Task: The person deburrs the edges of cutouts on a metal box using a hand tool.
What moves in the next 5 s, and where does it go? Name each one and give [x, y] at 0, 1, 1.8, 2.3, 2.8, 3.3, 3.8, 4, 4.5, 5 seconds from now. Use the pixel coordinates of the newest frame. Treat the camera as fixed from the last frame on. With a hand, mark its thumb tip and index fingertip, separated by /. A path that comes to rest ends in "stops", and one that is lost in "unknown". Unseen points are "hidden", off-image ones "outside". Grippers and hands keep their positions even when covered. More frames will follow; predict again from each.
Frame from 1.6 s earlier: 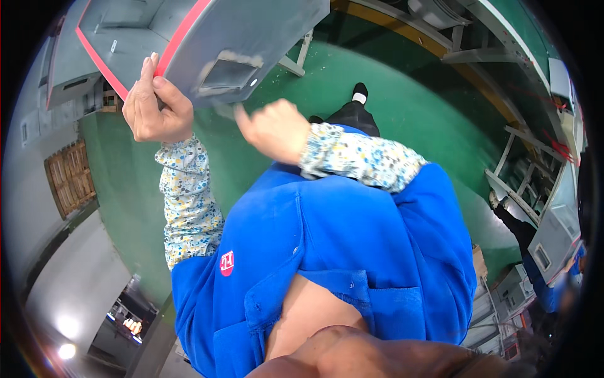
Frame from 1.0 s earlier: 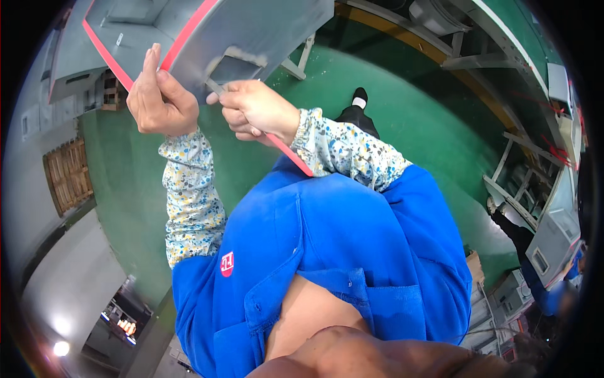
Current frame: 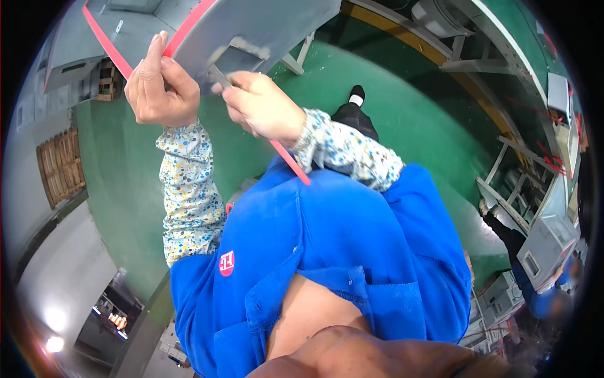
gray metal box with pink rim: [208, 33] [204, 33] [202, 30] [200, 22] [207, 18] [195, 24] [207, 26] [205, 28] [202, 22] [137, 28]
metal file with red handle: [260, 126] [277, 102] [260, 75] [259, 93] [258, 107] [237, 117] [258, 88] [238, 94] [245, 88] [250, 83]
left hand: [159, 54]/[159, 35] [152, 54]/[153, 34] [157, 55]/[157, 35] [156, 55]/[159, 34] [158, 59]/[159, 39] [157, 55]/[161, 36] [158, 53]/[162, 36] [165, 52]/[170, 33] [164, 53]/[169, 34] [194, 37]/[183, 23]
right hand: [224, 91]/[212, 93] [238, 67]/[228, 71] [237, 62]/[224, 66] [209, 98]/[212, 64] [239, 102]/[234, 76] [222, 110]/[208, 76] [249, 89]/[240, 70] [217, 88]/[210, 69] [222, 88]/[215, 65] [268, 33]/[236, 31]

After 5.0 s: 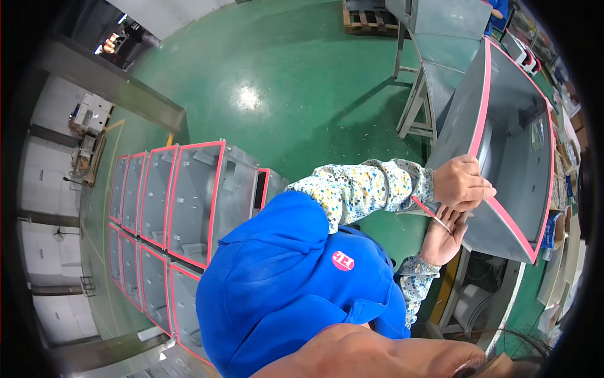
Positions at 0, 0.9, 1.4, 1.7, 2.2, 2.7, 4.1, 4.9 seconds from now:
gray metal box with pink rim: [491, 151] [492, 201] stops
metal file with red handle: [432, 215] [433, 276] [435, 272] [431, 267] [424, 260] [421, 253] [405, 206] [417, 212]
left hand: [479, 195]/[490, 192] [453, 234]/[462, 206] [447, 236]/[457, 208] [427, 238]/[441, 216] [414, 182]/[438, 184] [416, 181]/[437, 183] [469, 161]/[486, 154] [468, 160]/[488, 157]
right hand: [467, 225]/[468, 204] [442, 263]/[438, 255] [434, 262]/[429, 255] [429, 259]/[425, 252] [423, 251]/[419, 246] [421, 244]/[417, 239] [407, 209]/[409, 206] [421, 213]/[423, 204]

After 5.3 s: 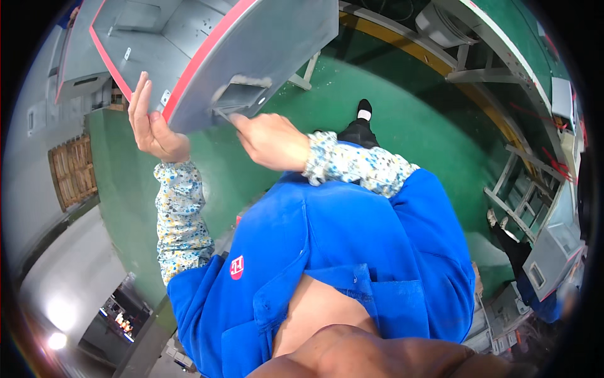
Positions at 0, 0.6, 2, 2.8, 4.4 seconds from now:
gray metal box with pink rim: [210, 52] [208, 34] [181, 15] [170, 33] [148, 40]
metal file with red handle: [253, 135] [297, 116] outside stops
left hand: [155, 110]/[148, 77] [156, 114]/[147, 83] [143, 147]/[127, 133] [153, 102]/[150, 74] [167, 96]/[173, 85]
right hand: [242, 133]/[236, 119] [304, 133]/[291, 118] outside [274, 98]/[264, 86] [253, 101]/[241, 86]

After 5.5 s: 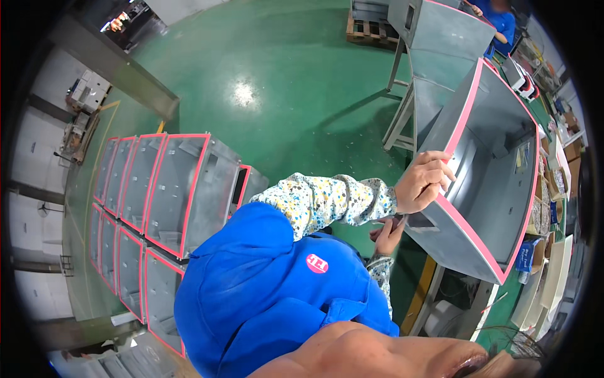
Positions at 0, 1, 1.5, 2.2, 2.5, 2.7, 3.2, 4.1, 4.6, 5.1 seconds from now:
gray metal box with pink rim: [477, 172] [466, 213] [459, 216] [456, 210] [459, 209] [460, 208] [461, 208] [457, 210] stops
folded brown sandpaper: [395, 224] [391, 215] [396, 214] [397, 222] [404, 210] [402, 214] [411, 212] [407, 217] [416, 221] [412, 215]
left hand: [434, 184]/[439, 190] [424, 174]/[431, 179] [423, 179]/[428, 182] [424, 176]/[428, 180] [424, 175]/[427, 180] [424, 174]/[427, 179] [424, 177]/[426, 179] stops
right hand: [390, 220]/[397, 212] [384, 218]/[394, 207] [389, 217]/[399, 210] [400, 214]/[396, 203] [401, 212]/[399, 201] [409, 211]/[404, 201] [410, 213]/[409, 201] [409, 213]/[413, 208] [411, 222]/[416, 216] [411, 213]/[416, 207]

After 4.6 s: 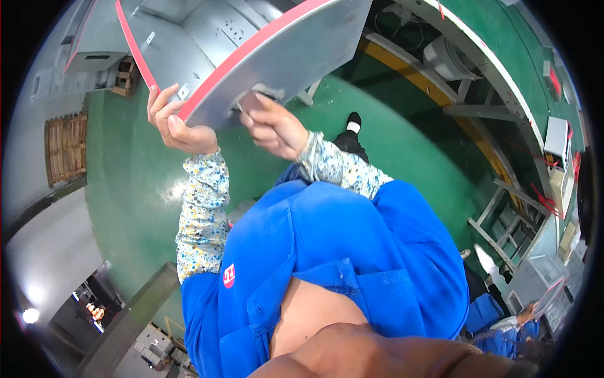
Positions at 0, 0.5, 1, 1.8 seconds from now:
gray metal box with pink rim: [238, 49] [239, 50] [241, 49] [238, 67]
folded brown sandpaper: [250, 103] [245, 104] [277, 111] [280, 84]
left hand: [170, 117]/[185, 102] [174, 116]/[187, 101] [174, 116]/[186, 100] [189, 96]/[196, 85]
right hand: [249, 110]/[244, 102] [242, 107]/[237, 98] [276, 117]/[270, 102] [270, 84]/[285, 88]

